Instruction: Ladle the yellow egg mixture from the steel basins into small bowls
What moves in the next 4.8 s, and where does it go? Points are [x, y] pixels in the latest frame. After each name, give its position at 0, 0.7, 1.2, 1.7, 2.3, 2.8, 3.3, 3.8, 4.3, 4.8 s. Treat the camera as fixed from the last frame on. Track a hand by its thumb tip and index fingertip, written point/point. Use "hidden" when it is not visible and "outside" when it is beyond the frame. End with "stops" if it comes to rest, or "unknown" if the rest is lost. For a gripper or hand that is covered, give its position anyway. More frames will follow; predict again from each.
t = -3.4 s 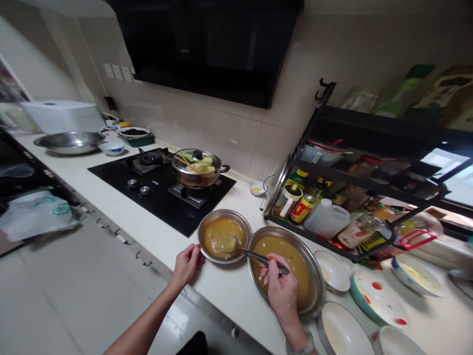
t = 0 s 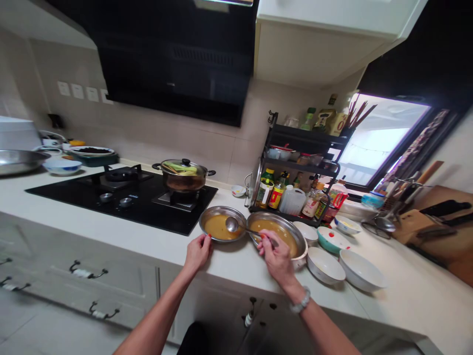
steel ladle with dark handle: [246, 231] [245, 230] [269, 226] [289, 227] [241, 229] [247, 230] [287, 229] [283, 225] [240, 228] [246, 230]
right hand: [265, 238]/[259, 233] [265, 223]/[265, 225] [295, 222]/[295, 225] [301, 245]/[296, 240] [256, 228]/[253, 228] [271, 224]/[271, 226] [312, 227]/[312, 228] [301, 241]/[297, 234] [252, 230]/[249, 229] [267, 224]/[267, 226]

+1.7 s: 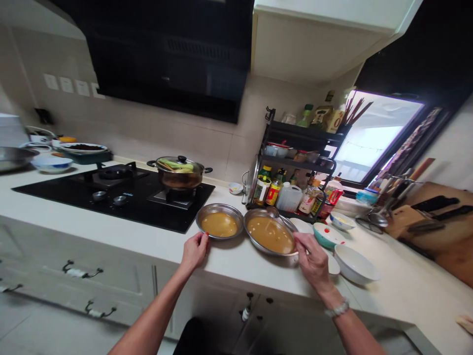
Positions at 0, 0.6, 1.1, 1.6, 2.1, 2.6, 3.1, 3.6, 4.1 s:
steel ladle with dark handle: [285, 224] [238, 226] [244, 227] [283, 226] [279, 222] [236, 226] [243, 227] [271, 224] [290, 226]
right hand: [297, 241]/[292, 236] [252, 225]/[250, 225] [267, 220]/[268, 223] [308, 223]/[308, 224] [297, 237]/[293, 231] [249, 227]/[246, 226] [264, 221]/[264, 223] [298, 222]/[298, 224] [304, 244]/[300, 239]

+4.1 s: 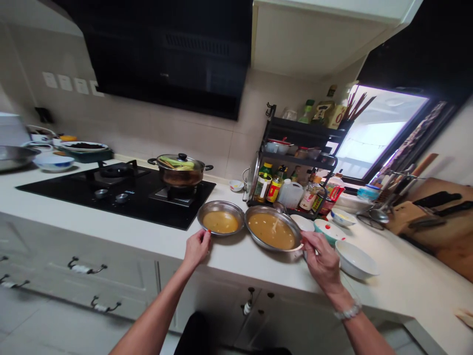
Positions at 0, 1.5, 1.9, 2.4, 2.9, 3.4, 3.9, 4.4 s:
steel ladle with dark handle: [290, 222] [269, 221] [291, 221] [244, 223] [243, 220] [243, 224] [262, 222] [287, 224]
right hand: [305, 240]/[301, 234] [295, 217]/[295, 219] [308, 231]/[303, 227] [260, 232]/[254, 228] [253, 226]/[248, 223] [263, 219]/[262, 220] [287, 218]/[287, 220] [303, 235]/[299, 230]

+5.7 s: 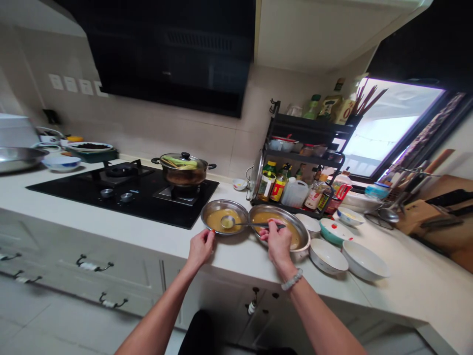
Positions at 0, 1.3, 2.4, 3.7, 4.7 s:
steel ladle with dark handle: [248, 224] [300, 220] [247, 225] [271, 222] [251, 225]
right hand: [269, 218]/[268, 220] [317, 239]/[314, 232] [269, 220]/[268, 222] [292, 234]/[287, 228] [273, 220]/[273, 222]

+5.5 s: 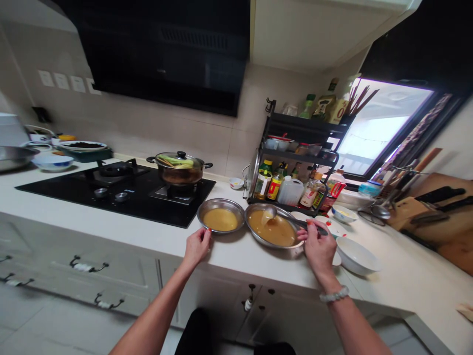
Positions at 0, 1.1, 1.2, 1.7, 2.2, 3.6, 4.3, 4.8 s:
steel ladle with dark handle: [288, 219] [239, 224] [242, 223] [252, 219] [289, 219] [244, 222] [283, 217] [279, 215]
right hand: [309, 222]/[307, 220] [260, 217]/[259, 220] [262, 217]/[261, 219] [275, 214]/[276, 217] [309, 223]/[307, 221] [266, 216]/[265, 218] [308, 216]/[308, 218] [294, 231]/[290, 226]

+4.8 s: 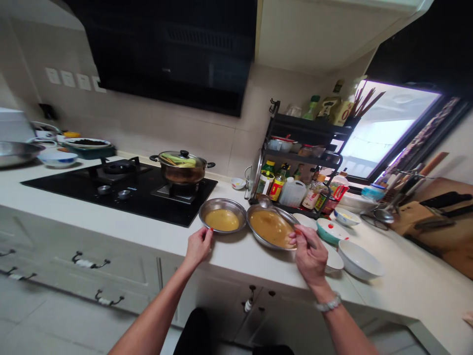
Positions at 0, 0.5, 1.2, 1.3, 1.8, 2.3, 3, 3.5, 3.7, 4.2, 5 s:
steel ladle with dark handle: [282, 217] [241, 222] [248, 223] [252, 223] [292, 220] [274, 218] [240, 225] [253, 222] [269, 222] [294, 220] [240, 224]
right hand: [297, 233]/[293, 228] [256, 221]/[253, 221] [271, 217]/[271, 220] [277, 217]/[277, 219] [312, 223]/[311, 221] [294, 230]/[289, 225] [262, 219]/[261, 221] [279, 217]/[279, 220] [295, 218]/[295, 221] [312, 237]/[308, 231] [256, 225]/[253, 224]

